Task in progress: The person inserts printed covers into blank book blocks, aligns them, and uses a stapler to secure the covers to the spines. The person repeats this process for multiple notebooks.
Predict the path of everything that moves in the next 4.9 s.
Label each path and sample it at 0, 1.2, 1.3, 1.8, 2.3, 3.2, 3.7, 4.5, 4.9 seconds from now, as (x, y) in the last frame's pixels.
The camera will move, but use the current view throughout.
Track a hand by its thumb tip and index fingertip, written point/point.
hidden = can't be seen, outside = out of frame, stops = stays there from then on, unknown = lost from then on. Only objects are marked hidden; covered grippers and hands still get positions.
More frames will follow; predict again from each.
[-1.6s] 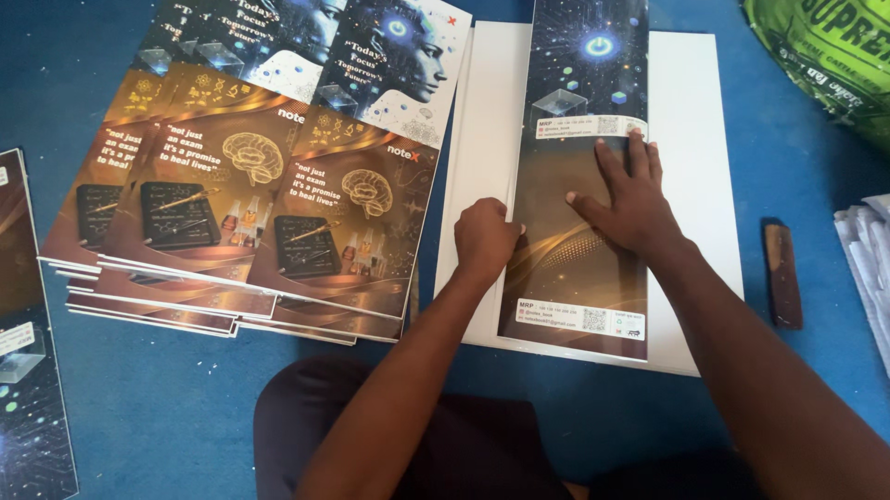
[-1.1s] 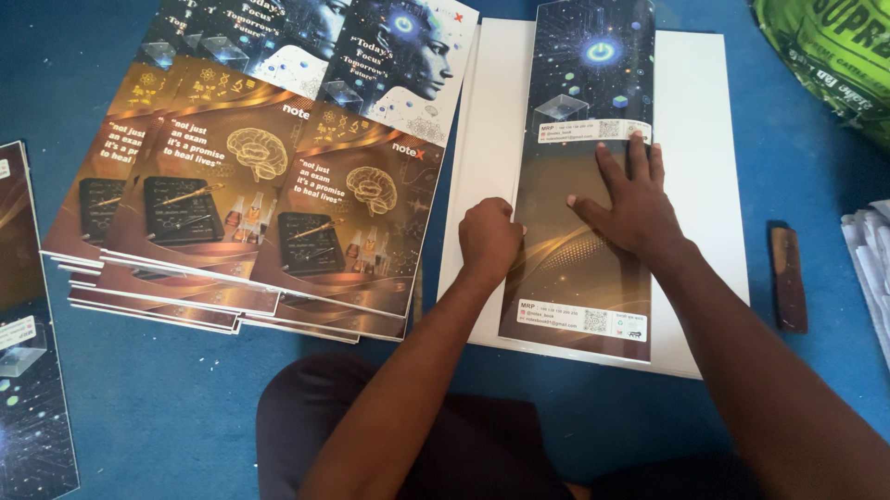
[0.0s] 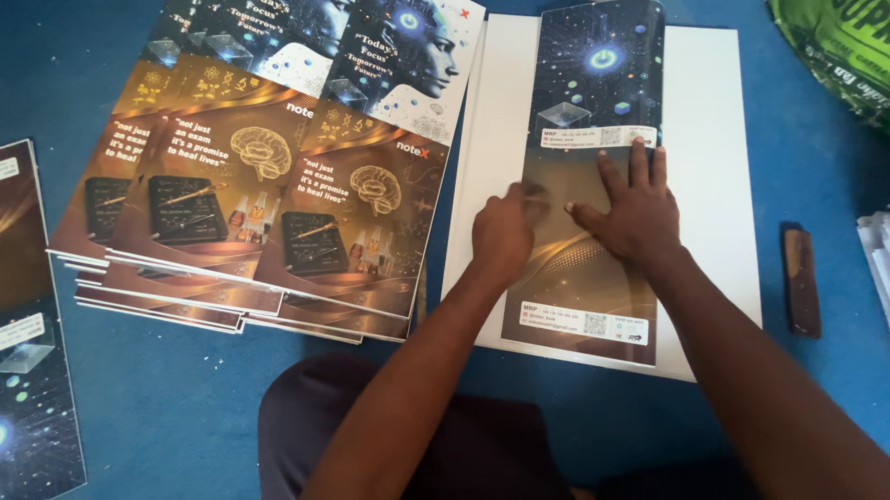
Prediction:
brown wooden creasing block: (801, 281) (801, 281) (801, 281) (789, 277) (789, 269) (656, 195) (666, 124) (671, 37) (662, 57)
left hand: (522, 221)/(523, 204) (546, 245)/(553, 186) (545, 245)/(554, 183) (544, 242)/(553, 178) (544, 239)/(553, 173) (537, 237)/(555, 173) (543, 241)/(561, 174) (542, 231)/(560, 170) (545, 244)/(558, 172)
right hand: (569, 212)/(605, 153) (576, 206)/(617, 161) (604, 196)/(624, 166) (777, 249)/(800, 237) (774, 273)/(797, 272) (657, 215)/(647, 178) (667, 147)/(662, 111) (670, 54)/(674, 29) (669, 79)/(664, 52)

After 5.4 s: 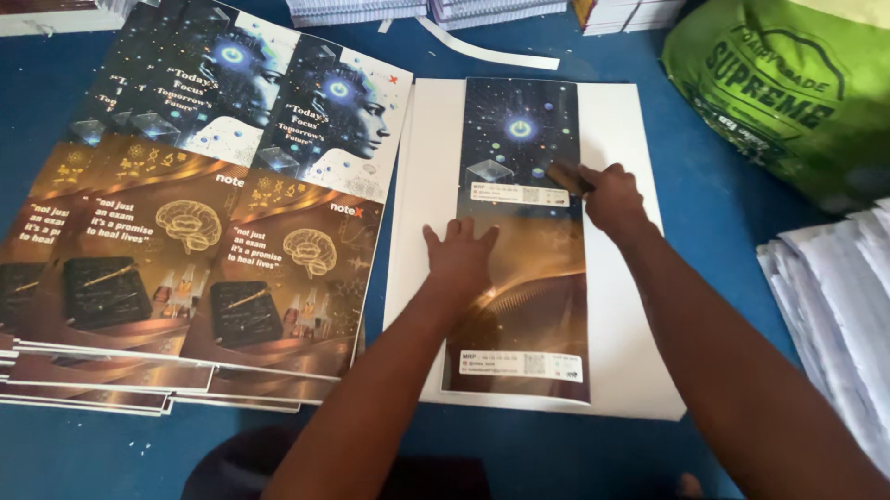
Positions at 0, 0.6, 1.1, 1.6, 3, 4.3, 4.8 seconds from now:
printed notebook cover sheet: (520, 222) (517, 214) (516, 213) (514, 219) (515, 219) (421, 167) (320, 184)
brown wooden creasing block: (577, 182) (572, 274) (579, 359) (583, 404) (719, 325) stops
left hand: (490, 292)/(494, 227) (489, 286)/(488, 224) (487, 287)/(488, 223) (483, 285)/(488, 226) (498, 280)/(493, 258) (411, 266)/(410, 199) (254, 241)/(265, 216)
right hand: (588, 194)/(579, 166) (592, 274)/(573, 252) (591, 350)/(563, 329) (586, 371)/(578, 358) (583, 294)/(590, 287) (629, 313)/(673, 291) (630, 312)/(677, 300)

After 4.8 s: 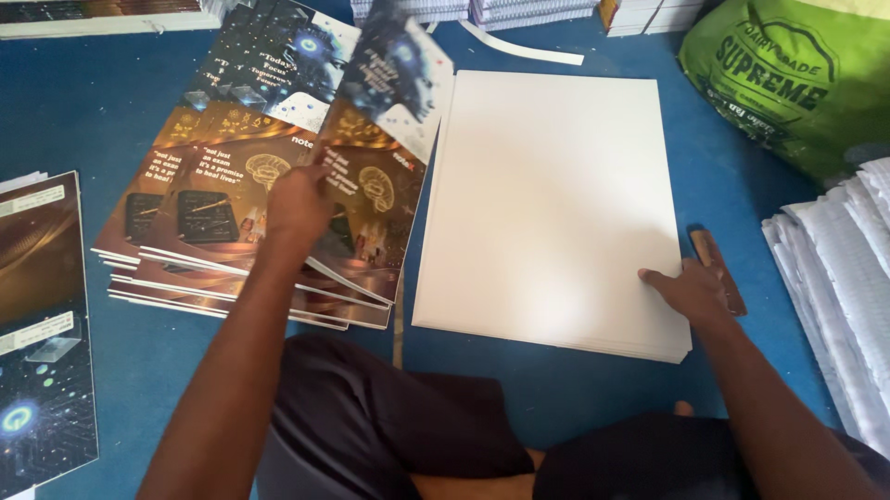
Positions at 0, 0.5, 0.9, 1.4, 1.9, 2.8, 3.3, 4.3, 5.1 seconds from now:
printed notebook cover sheet: (553, 206) (554, 198) (554, 191) (568, 193) (585, 198) (567, 178) (554, 180) (543, 187) (542, 190)
left hand: (323, 183)/(333, 165) (322, 224)/(305, 189) (343, 221)/(295, 183) (448, 200)/(437, 196) (465, 223)/(456, 198) (483, 229)/(481, 211) (511, 204)/(496, 218) (494, 214)/(482, 208) (484, 210)/(483, 208)
right hand: (641, 274)/(686, 267) (643, 273)/(703, 230) (664, 244)/(671, 232) (686, 245)/(693, 233) (698, 215)/(694, 202) (546, 243)/(541, 209) (531, 250)/(523, 216) (545, 200)/(575, 157) (540, 205)/(571, 162)

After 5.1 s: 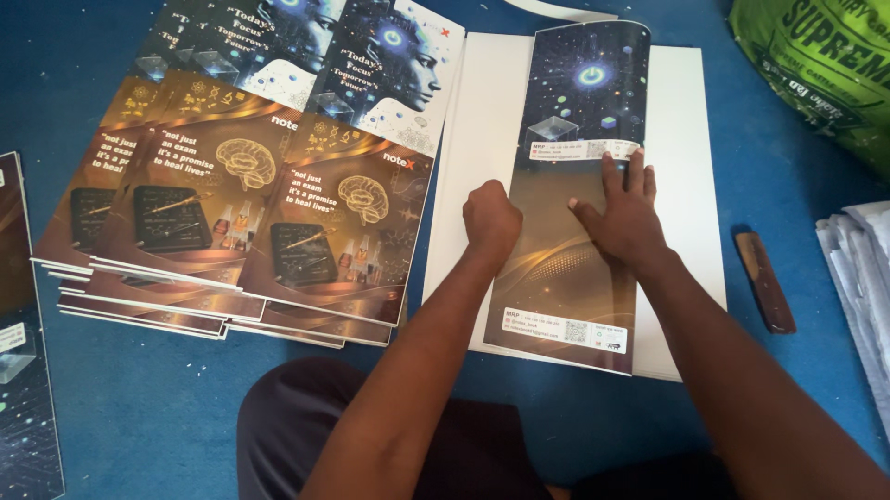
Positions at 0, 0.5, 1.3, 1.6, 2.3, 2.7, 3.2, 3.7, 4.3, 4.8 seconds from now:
brown wooden creasing block: (765, 282) (765, 282) (765, 282) (766, 275) (767, 261) (653, 214) (653, 207) (652, 148) (658, 89) (656, 56)
left hand: (505, 209)/(503, 206) (520, 207)/(520, 197) (549, 213)/(552, 181) (551, 230)/(553, 179) (549, 218)/(555, 178) (548, 230)/(557, 178) (547, 237)/(557, 180) (550, 240)/(558, 176) stops
right hand: (571, 207)/(610, 156) (570, 208)/(605, 162) (576, 207)/(605, 171) (692, 214)/(700, 186) (751, 253)/(766, 247) (656, 234)/(631, 203) (656, 225)/(639, 192) (656, 173)/(649, 135) (657, 115)/(663, 81) (658, 81)/(667, 48)

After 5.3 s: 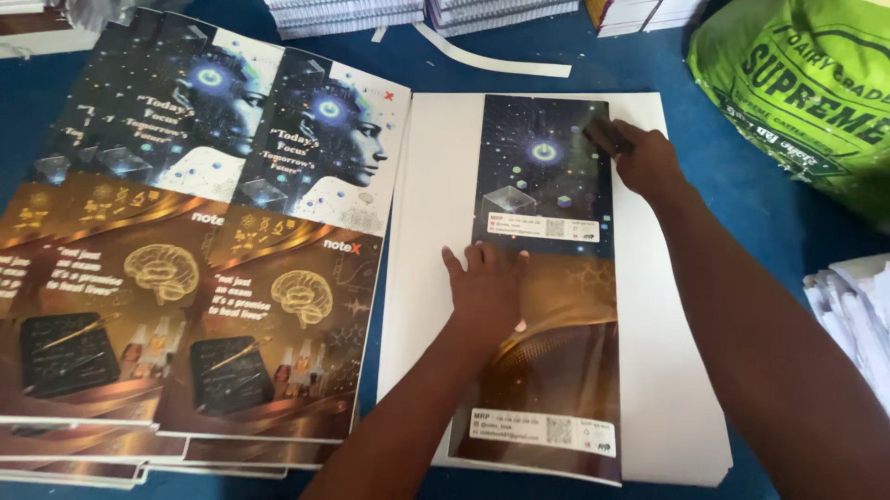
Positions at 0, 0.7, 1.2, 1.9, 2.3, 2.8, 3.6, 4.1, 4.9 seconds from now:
printed notebook cover sheet: (542, 260) (550, 257) (550, 255) (549, 257) (548, 256) (548, 253) (538, 264) (539, 275) (417, 206)
brown wooden creasing block: (612, 137) (615, 243) (619, 328) (628, 437) (637, 457) (691, 373) (779, 376) stops
left hand: (519, 326)/(521, 252) (529, 321)/(524, 247) (529, 320)/(523, 246) (525, 320)/(521, 246) (524, 317)/(518, 248) (521, 315)/(513, 249) (552, 345)/(522, 315) (617, 405)/(585, 323) (413, 322)/(398, 246)
right hand: (622, 154)/(617, 122) (629, 250)/(607, 218) (639, 329)/(612, 305) (652, 436)/(607, 407) (654, 447)/(610, 432) (712, 394)/(695, 362) (670, 340)/(653, 322) (665, 344)/(595, 352) (653, 342)/(609, 356)

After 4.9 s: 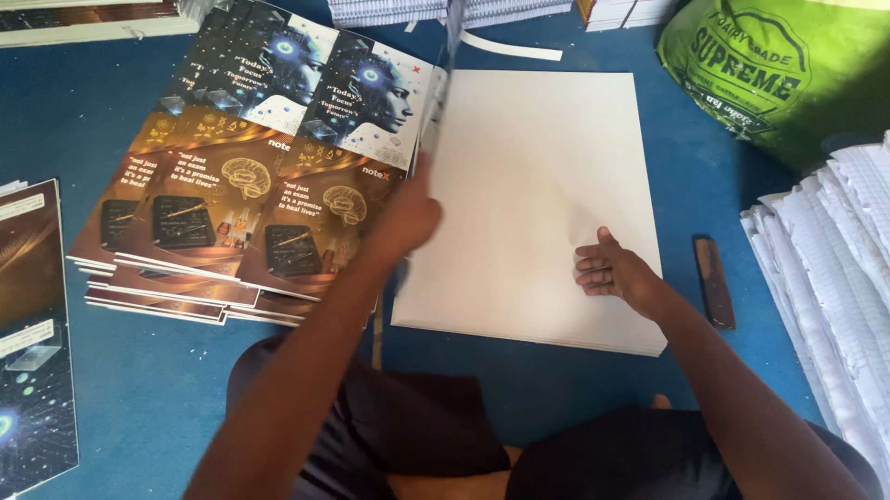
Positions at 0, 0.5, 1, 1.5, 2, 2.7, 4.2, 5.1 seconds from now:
printed notebook cover sheet: (437, 118) (356, 145) (350, 155) (352, 147) stops
printed notebook cover sheet: (535, 203) (535, 203) (535, 203) (535, 203) (535, 203) (545, 199) (569, 211) (554, 186)
left hand: (429, 204)/(422, 149) (325, 205)/(317, 167) (317, 221)/(291, 184) (428, 240)/(413, 211) (444, 261)/(428, 228) (445, 251)/(416, 217) (477, 239)/(468, 214) (494, 214)/(484, 227)
right hand: (604, 228)/(578, 255) (589, 252)/(590, 264) (614, 280)/(646, 253) (621, 275)/(662, 256) (621, 271)/(664, 260) (656, 238)/(660, 226) (600, 217)/(615, 189) (518, 249)/(522, 204)

